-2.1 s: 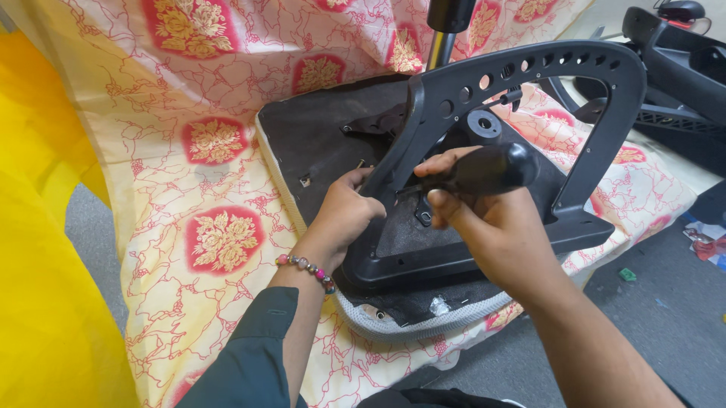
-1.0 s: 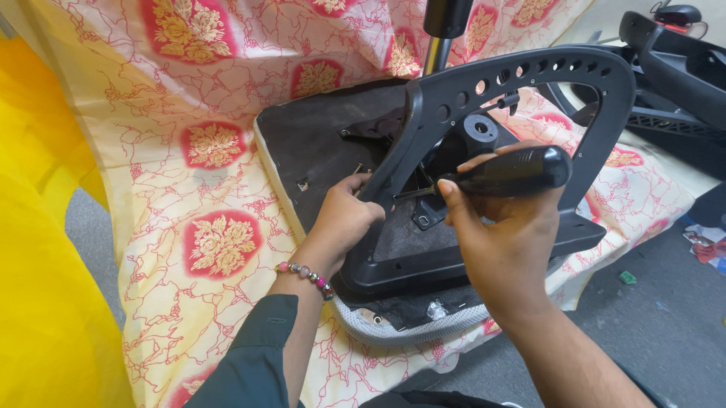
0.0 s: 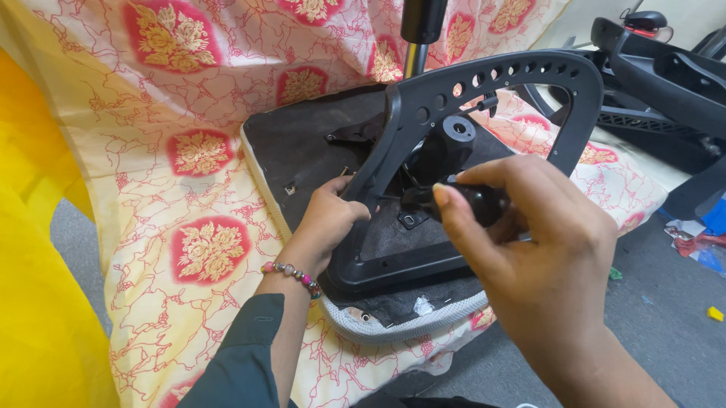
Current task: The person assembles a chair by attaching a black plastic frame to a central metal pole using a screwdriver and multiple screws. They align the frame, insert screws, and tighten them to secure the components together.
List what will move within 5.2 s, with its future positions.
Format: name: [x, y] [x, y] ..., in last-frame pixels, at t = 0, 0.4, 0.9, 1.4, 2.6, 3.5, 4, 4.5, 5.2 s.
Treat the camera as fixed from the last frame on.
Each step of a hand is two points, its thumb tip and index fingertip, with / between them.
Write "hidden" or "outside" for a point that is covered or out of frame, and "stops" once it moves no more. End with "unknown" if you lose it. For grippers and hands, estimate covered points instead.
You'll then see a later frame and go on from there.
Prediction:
black-handled screwdriver: [437, 201] [442, 198] [442, 177] [443, 184] [446, 205] [446, 206] [441, 201] [436, 196] [422, 205]
right hand: [449, 193]/[472, 184] [455, 233]/[462, 202] [426, 176]/[446, 149] [443, 206]/[445, 161] [439, 232]/[448, 186] [431, 228]/[442, 193] [424, 224]/[447, 157] [456, 183]/[482, 189] [419, 226]/[440, 205]

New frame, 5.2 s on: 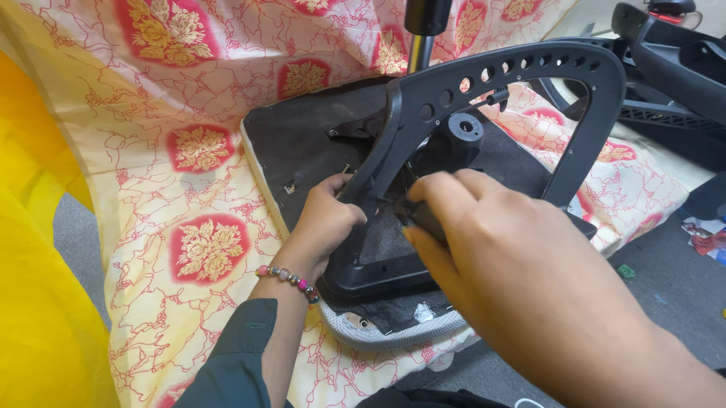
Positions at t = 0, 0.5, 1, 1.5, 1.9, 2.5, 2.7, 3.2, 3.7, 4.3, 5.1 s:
black-handled screwdriver: [420, 214] [451, 199] [412, 208] [410, 206] [406, 243] [433, 191] [416, 203] [396, 209] [397, 213] [429, 202] [399, 227]
left hand: [363, 217]/[363, 183] [363, 216]/[361, 180] [363, 216]/[374, 203] [367, 218]/[379, 213] stops
right hand: [416, 237]/[439, 214] [438, 232]/[457, 168] [470, 267]/[445, 221] [433, 222]/[472, 200] [405, 276]/[404, 235] [400, 203]/[445, 174] [400, 235]/[403, 176] [505, 268]/[434, 225] [433, 254]/[451, 233] [427, 219]/[464, 183] [423, 260]/[449, 252]

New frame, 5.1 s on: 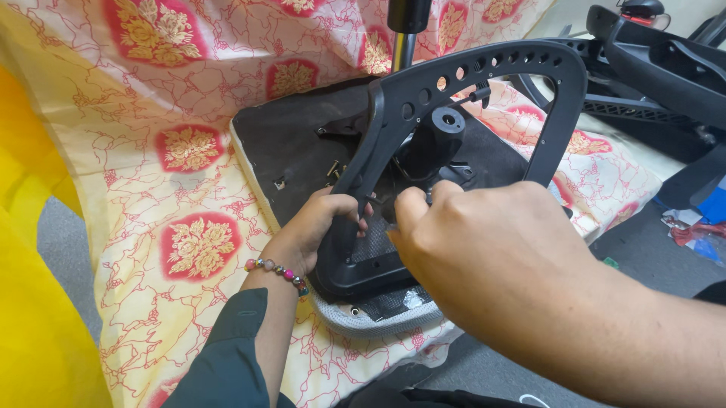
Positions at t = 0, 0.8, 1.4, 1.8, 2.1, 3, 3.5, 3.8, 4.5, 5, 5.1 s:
black-handled screwdriver: [390, 211] [390, 209] [421, 197] [442, 190] [542, 229] outside outside outside [710, 133] [613, 176] [595, 175]
black plastic armrest frame with holes: [424, 107] [424, 108] [426, 109] [419, 107] [420, 104] [500, 93] [482, 93] [478, 92] [511, 113] stops
left hand: [353, 214]/[366, 208] [356, 213]/[368, 210] [355, 217]/[368, 209] [352, 215]/[365, 205] [373, 211]/[380, 202] [580, 125]/[577, 128] [566, 110]/[565, 112] [572, 120]/[580, 124] [607, 154]/[608, 160] [487, 181]/[479, 184] [466, 180]/[447, 175]
right hand: [414, 242]/[437, 233] [457, 261]/[428, 226] [416, 244]/[415, 223] [455, 183]/[480, 194] [603, 202]/[580, 234] outside outside outside outside/[720, 153] [595, 194]/[592, 190] [573, 185]/[567, 187]

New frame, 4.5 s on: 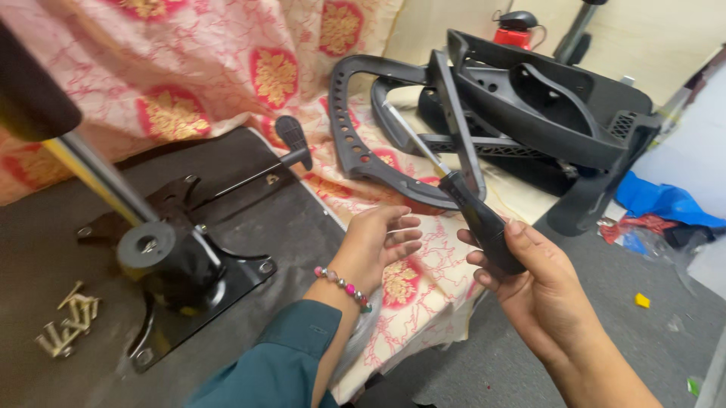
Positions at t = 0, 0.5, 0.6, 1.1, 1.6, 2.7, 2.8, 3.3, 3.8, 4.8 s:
black-handled screwdriver: [462, 195] [338, 279] [333, 271] [248, 256] [255, 251] [254, 250] [252, 250] [249, 252] [252, 252] [247, 256]
chair mounting plate with metal pole and knob: [170, 249] [170, 249] [170, 249] [129, 259] stops
left hand: [395, 213]/[404, 216] [187, 307]/[187, 308] [153, 313]/[133, 307] [154, 308]/[102, 267] [148, 313]/[110, 271] [98, 363]/[99, 352] [103, 361]/[104, 352] [108, 357]/[114, 350] [102, 368]/[111, 327] [174, 293]/[126, 262]
right hand: [514, 224]/[483, 215] [319, 308]/[322, 299] [310, 288]/[309, 288] [231, 281]/[225, 267] [243, 278]/[235, 272] [240, 275]/[235, 270] [238, 275]/[234, 270] [237, 278]/[233, 272] [239, 276]/[234, 272] [230, 284]/[232, 275]

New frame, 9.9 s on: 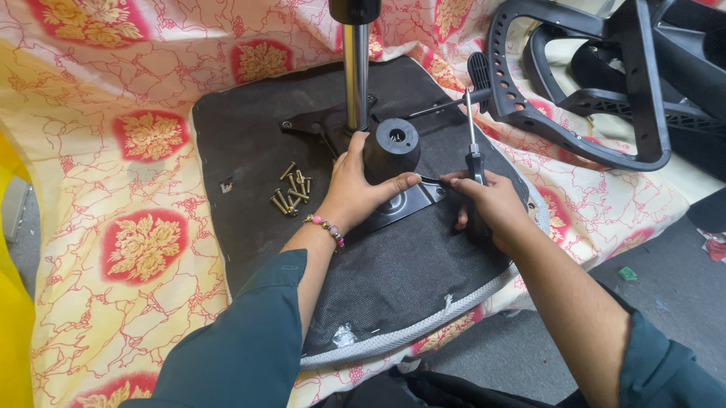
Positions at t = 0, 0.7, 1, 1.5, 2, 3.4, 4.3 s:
left hand: [417, 184]/[378, 137] [416, 183]/[378, 140] [417, 182]/[377, 138] [413, 180]/[382, 131] [413, 179]/[381, 135] [385, 153]/[375, 134] [360, 163]/[347, 148]

